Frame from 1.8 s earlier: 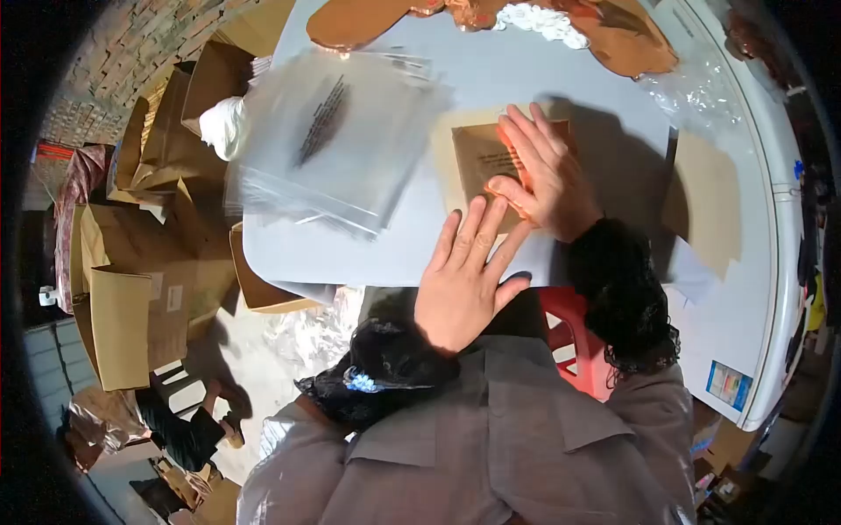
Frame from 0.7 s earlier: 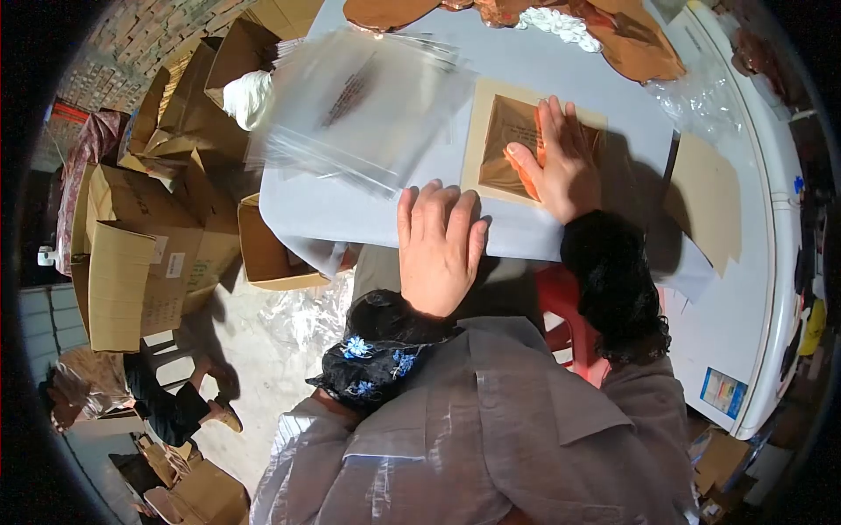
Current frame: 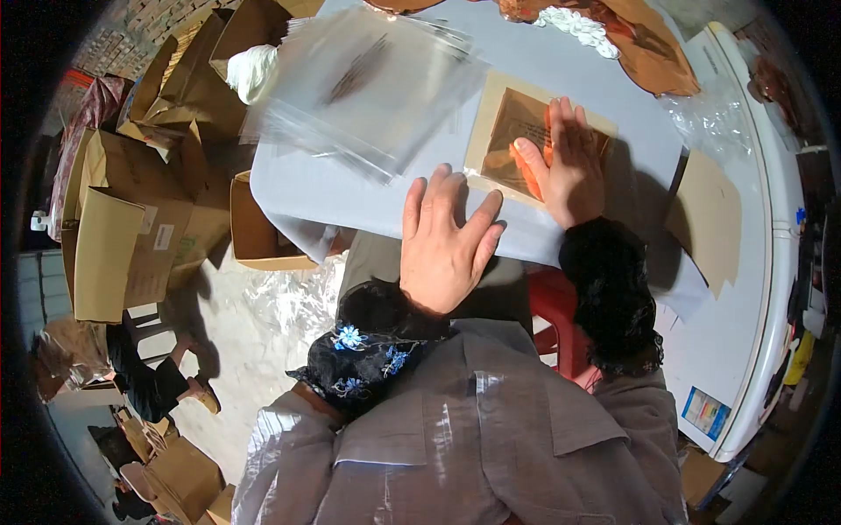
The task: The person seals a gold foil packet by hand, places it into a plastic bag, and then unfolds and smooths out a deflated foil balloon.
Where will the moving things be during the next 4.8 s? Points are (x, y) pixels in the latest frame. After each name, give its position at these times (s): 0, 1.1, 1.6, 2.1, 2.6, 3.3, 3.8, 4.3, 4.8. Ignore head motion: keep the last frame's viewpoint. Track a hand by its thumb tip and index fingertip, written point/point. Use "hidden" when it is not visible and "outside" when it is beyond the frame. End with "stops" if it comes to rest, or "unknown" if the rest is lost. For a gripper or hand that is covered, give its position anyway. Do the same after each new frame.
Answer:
left hand: (495, 229)/(496, 194) (508, 226)/(505, 175) (517, 224)/(489, 166) (522, 200)/(488, 145) (497, 196)/(494, 149) (503, 200)/(486, 156) (517, 191)/(498, 155) (511, 187)/(489, 138) (519, 190)/(496, 157)
right hand: (521, 143)/(555, 100) (513, 186)/(515, 128) (510, 178)/(519, 126) (507, 178)/(518, 122) (512, 189)/(518, 135) (523, 173)/(527, 147) (531, 166)/(532, 154) (526, 169)/(530, 155) (537, 162)/(535, 153)

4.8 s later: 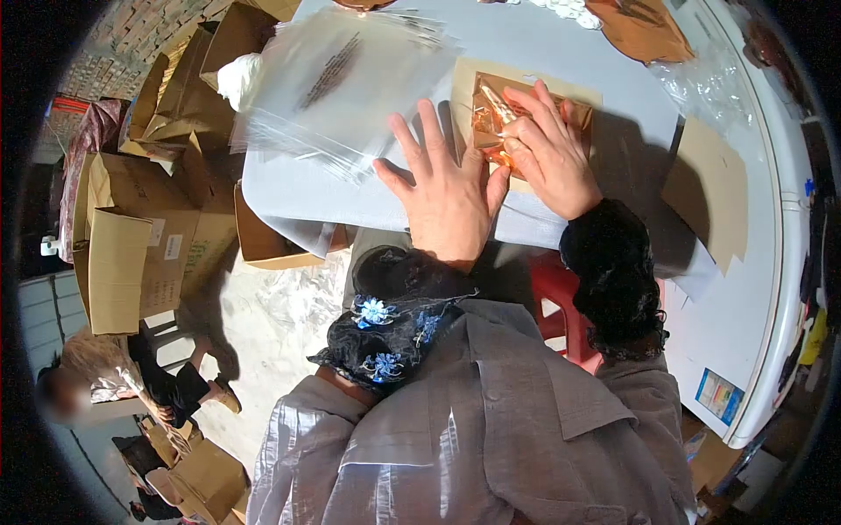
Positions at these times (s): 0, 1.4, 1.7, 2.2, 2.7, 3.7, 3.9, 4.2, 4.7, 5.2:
copper foil packet with card backing in a clear plastic bag: (528, 126) (520, 127) (526, 130) (522, 129) (527, 128) (537, 132) (536, 133) (536, 131) (550, 133) (548, 130)
left hand: (499, 172)/(473, 140) (501, 159)/(487, 93) (503, 169)/(499, 104) (505, 178)/(501, 103) (504, 184)/(504, 102) (506, 184)/(518, 113) (508, 188)/(521, 118) (540, 197)/(543, 128) (555, 192)/(572, 138) (553, 188)/(573, 143)
right hand: (516, 142)/(513, 133) (492, 164)/(507, 95) (510, 141)/(522, 91) (516, 145)/(535, 88) (546, 121)/(561, 85) (615, 194)/(626, 190) (600, 205)/(608, 199) (598, 206)/(607, 198) (584, 231)/(601, 210) (546, 211)/(610, 171)

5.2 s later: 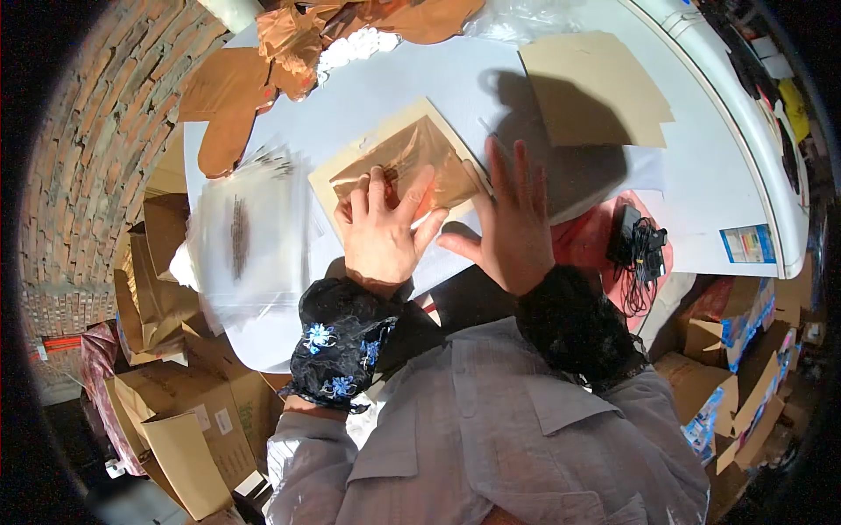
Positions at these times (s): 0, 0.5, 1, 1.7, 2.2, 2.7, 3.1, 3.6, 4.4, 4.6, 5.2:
left hand: (440, 216)/(427, 170) (439, 214)/(427, 165) (445, 217)/(429, 171) (450, 221)/(431, 173) (442, 215)/(430, 172) (440, 216)/(430, 172) (442, 217)/(433, 172) (444, 217)/(431, 172) (448, 223)/(432, 173) (432, 213)/(421, 174) (411, 220)/(415, 182)
right hand: (447, 238)/(471, 165) (438, 231)/(452, 156) (467, 232)/(472, 191) (513, 170)/(524, 156) (528, 188)/(539, 180) (530, 215)/(541, 206) (510, 230)/(520, 227) (494, 220)/(504, 208) (485, 220)/(489, 202) (492, 213)/(491, 201) (462, 208)/(454, 193)

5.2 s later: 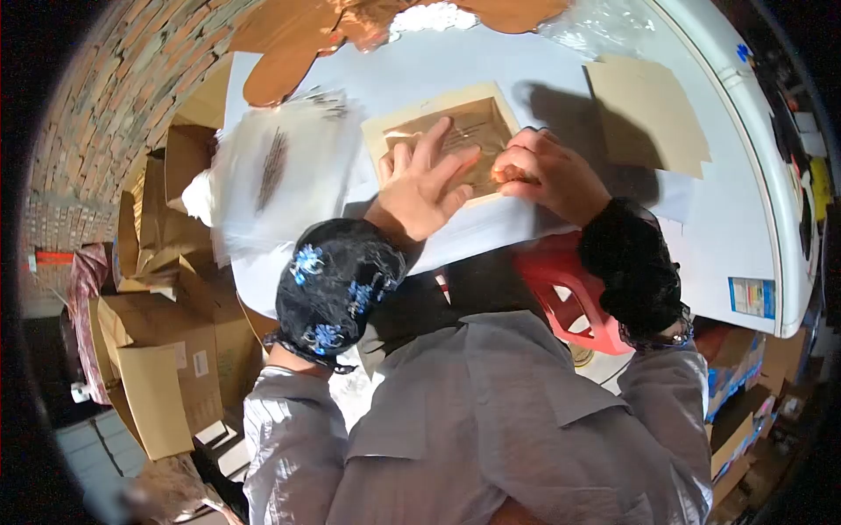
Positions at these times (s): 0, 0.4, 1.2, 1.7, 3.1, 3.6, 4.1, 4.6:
copper foil packet with card backing in a clear plastic bag: (443, 151) (442, 158) (445, 155) (447, 153) (463, 169) stops
left hand: (459, 188)/(472, 152) (395, 209)/(417, 179) (410, 226)/(441, 199) (413, 224)/(445, 196) (429, 252)/(448, 219) (427, 255)/(448, 221) unknown
right hand: (511, 188)/(507, 172) (506, 188)/(507, 168) (518, 182)/(513, 168) (527, 180)/(517, 157) (549, 229)/(554, 218) (548, 229)/(556, 215) (548, 231)/(556, 222) (544, 228)/(552, 214)

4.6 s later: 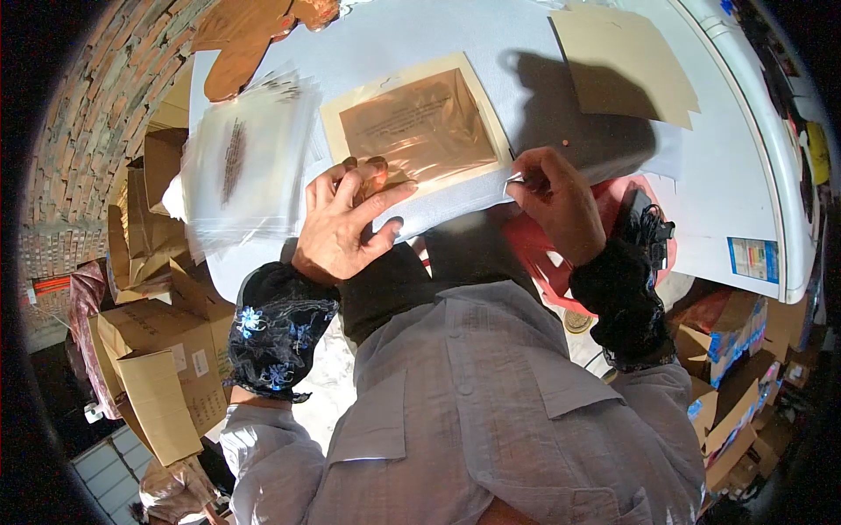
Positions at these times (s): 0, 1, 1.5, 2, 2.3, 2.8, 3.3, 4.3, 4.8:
right hand: (515, 188)/(522, 172) (518, 182)/(519, 175) (519, 189)/(520, 184) (518, 205)/(521, 197) (518, 197)/(525, 178) (516, 194)/(525, 179) (523, 190)/(528, 178) (510, 207)/(505, 188) (498, 206)/(495, 198)

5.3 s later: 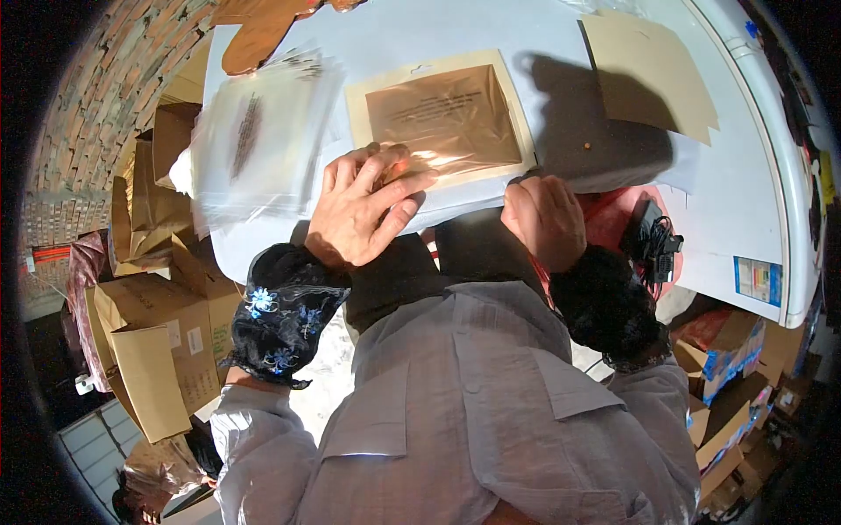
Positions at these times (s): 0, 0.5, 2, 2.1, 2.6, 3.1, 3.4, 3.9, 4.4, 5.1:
copper foil packet with card backing in a clear plastic bag: (442, 123) (441, 130) (433, 128) (432, 127) (434, 123) (430, 123) (434, 130) (378, 271) (211, 312) hidden
left hand: (410, 204)/(427, 179) (410, 208)/(428, 175) (391, 180)/(391, 146) (389, 181)/(391, 147) (382, 194)/(413, 171) (378, 224)/(387, 176) (384, 242)/(375, 189) (313, 306)/(331, 263) (229, 354)/(216, 348) (215, 288)/(209, 281)
right hand: (506, 209)/(510, 197) (458, 274)/(456, 266) (505, 156)/(527, 154) (504, 157)/(525, 151) (450, 242)/(430, 180) (505, 196)/(500, 151) (520, 192)/(510, 159) (500, 286)/(471, 266) (399, 312)/(382, 317) (437, 212)/(413, 195)

